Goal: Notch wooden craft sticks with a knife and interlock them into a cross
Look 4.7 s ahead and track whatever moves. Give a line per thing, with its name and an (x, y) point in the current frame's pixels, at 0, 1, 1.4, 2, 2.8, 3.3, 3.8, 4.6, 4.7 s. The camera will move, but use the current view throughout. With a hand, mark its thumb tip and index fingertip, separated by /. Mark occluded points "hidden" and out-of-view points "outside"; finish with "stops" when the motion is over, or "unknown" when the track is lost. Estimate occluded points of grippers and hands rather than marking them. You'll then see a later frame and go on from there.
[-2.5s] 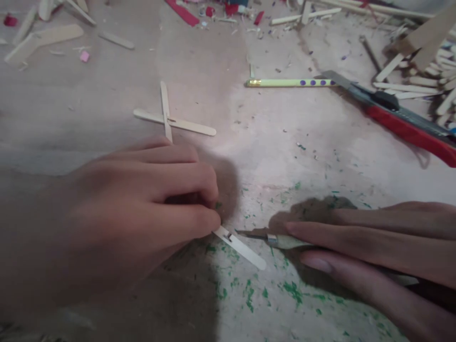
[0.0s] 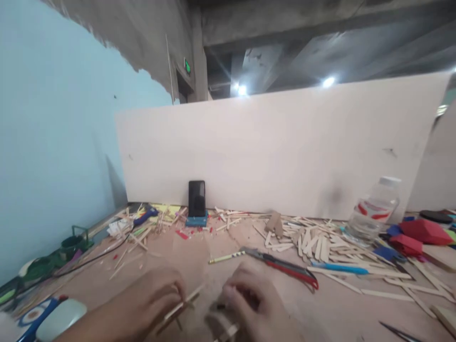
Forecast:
cross of two craft sticks: (182, 305) (199, 296) (198, 296) (204, 287) (203, 289) (201, 291) (206, 306) (204, 301) (204, 299)
left hand: (189, 293)/(184, 307) (202, 297)/(200, 297) (202, 296)/(198, 299) (206, 304)/(208, 296) (206, 302)/(206, 309) (204, 291)/(199, 312) (212, 310)/(205, 331) (215, 317)/(208, 332) (213, 319)/(209, 318)
right hand: (222, 280)/(222, 295) (213, 298)/(207, 320) (212, 299)/(210, 332) (216, 295)/(209, 313) (214, 303)/(200, 317) (214, 299)/(204, 308) (208, 309)/(209, 335) (210, 306)/(200, 317) (210, 304)/(200, 315)

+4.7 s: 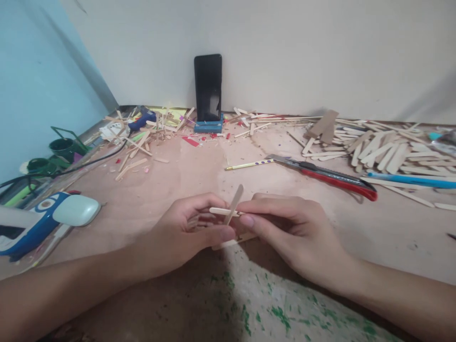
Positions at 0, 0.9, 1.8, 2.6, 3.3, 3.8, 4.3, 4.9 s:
cross of two craft sticks: (231, 212) (215, 193) (216, 196) (223, 212) (229, 230) (229, 232) (226, 230) (218, 213)
notched craft stick: (237, 241) (235, 241) (236, 255) (259, 190) (249, 203) (249, 211) (250, 212) (244, 218)
left hand: (241, 229)/(234, 224) (221, 197)/(208, 196) (223, 199)/(211, 198) (229, 211)/(221, 210) (232, 223)/(222, 228) (231, 224)/(221, 228) (232, 217)/(222, 221) (230, 207)/(224, 210)
right hand: (237, 215)/(224, 224) (250, 237)/(241, 245) (245, 246)/(253, 261) (259, 191)/(264, 195) (245, 208)/(256, 214) (245, 214)/(257, 222) (246, 216)/(256, 223) (243, 221)/(246, 222)

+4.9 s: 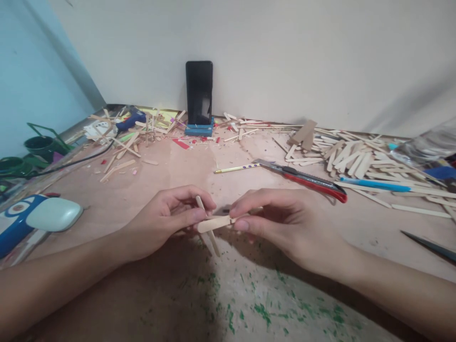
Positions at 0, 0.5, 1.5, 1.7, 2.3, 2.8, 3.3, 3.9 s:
cross of two craft sticks: (206, 215) (205, 220) (205, 229) (205, 228) (209, 210) (215, 219) (219, 222) (217, 229)
notched craft stick: (229, 219) (228, 228) (225, 236) (223, 236) (227, 213) (226, 222) (229, 227) (223, 231)
left hand: (216, 209)/(211, 212) (212, 212)/(204, 219) (218, 228)/(210, 230) (219, 228)/(208, 231) (211, 209)/(211, 208) (206, 216)/(212, 223) (202, 221)/(214, 228) (205, 229)/(221, 237)
right hand: (228, 222)/(231, 223) (224, 231)/(228, 229) (221, 235)/(218, 240) (220, 233)/(215, 240) (227, 202)/(213, 181) (218, 230)/(219, 239) (212, 235)/(239, 259) (204, 238)/(234, 269)

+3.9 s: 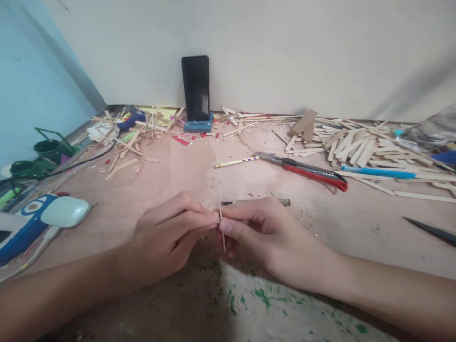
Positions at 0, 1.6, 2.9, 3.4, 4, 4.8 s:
cross of two craft sticks: (217, 219) (216, 202) (209, 192) (216, 200) stops
notched craft stick: (222, 221) (212, 199) (225, 212) (219, 213) (221, 213) (209, 212)
left hand: (205, 220)/(221, 227) (206, 210)/(192, 189) (210, 196)/(196, 226) (218, 205)/(205, 235) unknown
right hand: (203, 228)/(233, 256) (232, 205)/(223, 216) (220, 207)/(230, 233) (220, 206)/(230, 235) (212, 210)/(227, 231) (217, 215)/(218, 229)

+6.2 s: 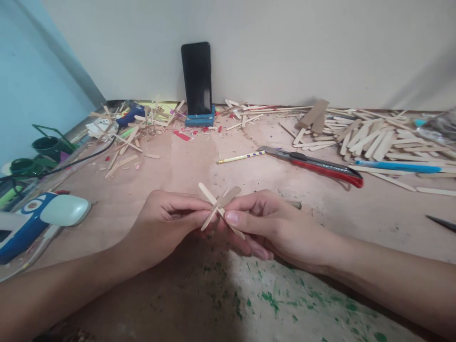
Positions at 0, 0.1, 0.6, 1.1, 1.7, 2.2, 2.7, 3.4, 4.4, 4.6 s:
cross of two craft sticks: (218, 206) (217, 207) (219, 203) (219, 203) (219, 203) (218, 202) (212, 206) (227, 200) (221, 194) (222, 197)
notched craft stick: (212, 216) (210, 217) (212, 211) (211, 211) (212, 210) (211, 208) (221, 215) (232, 208) (230, 208) (228, 214)
left hand: (223, 216)/(218, 229) (226, 217)/(218, 232) (225, 213)/(222, 224) (225, 213)/(222, 222) (225, 211)/(223, 222) (221, 211)/(219, 222) (216, 211)/(211, 223) (181, 179)/(174, 194) (205, 190)/(193, 197) (202, 195)/(194, 201)
right hand: (219, 219)/(222, 237) (218, 219)/(222, 238) (219, 216)/(223, 231) (219, 216)/(223, 230) (220, 218)/(223, 230) (220, 206)/(229, 229) (222, 212)/(220, 225) (239, 207)/(260, 234) (230, 207)/(214, 210) (228, 210)/(210, 214)

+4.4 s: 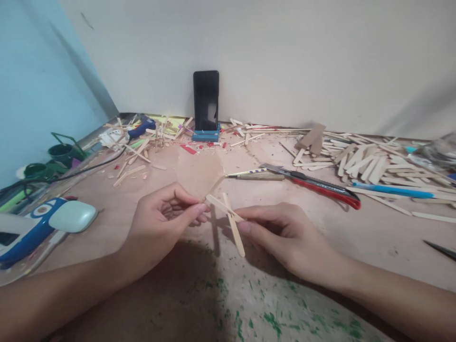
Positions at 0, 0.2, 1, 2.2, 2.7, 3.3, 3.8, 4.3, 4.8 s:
cross of two craft sticks: (225, 209) (225, 212) (221, 211) (221, 218) (222, 221) (226, 229) (226, 224) (216, 248) (216, 244)
notched craft stick: (233, 223) (231, 229) (227, 225) (216, 225) (220, 231) (225, 234) (227, 227) (216, 246) (215, 244)
left hand: (210, 204)/(198, 210) (206, 209)/(199, 214) (227, 220)/(219, 226) (225, 221)/(211, 225) (225, 228)/(218, 225) unknown
right hand: (233, 223)/(217, 224) (231, 225)/(214, 228) (226, 222)/(217, 234) (224, 229)/(225, 252) (229, 225)/(220, 228) (226, 232)/(230, 262) (235, 226)/(216, 226) (217, 252)/(218, 247) (216, 242)/(220, 246)

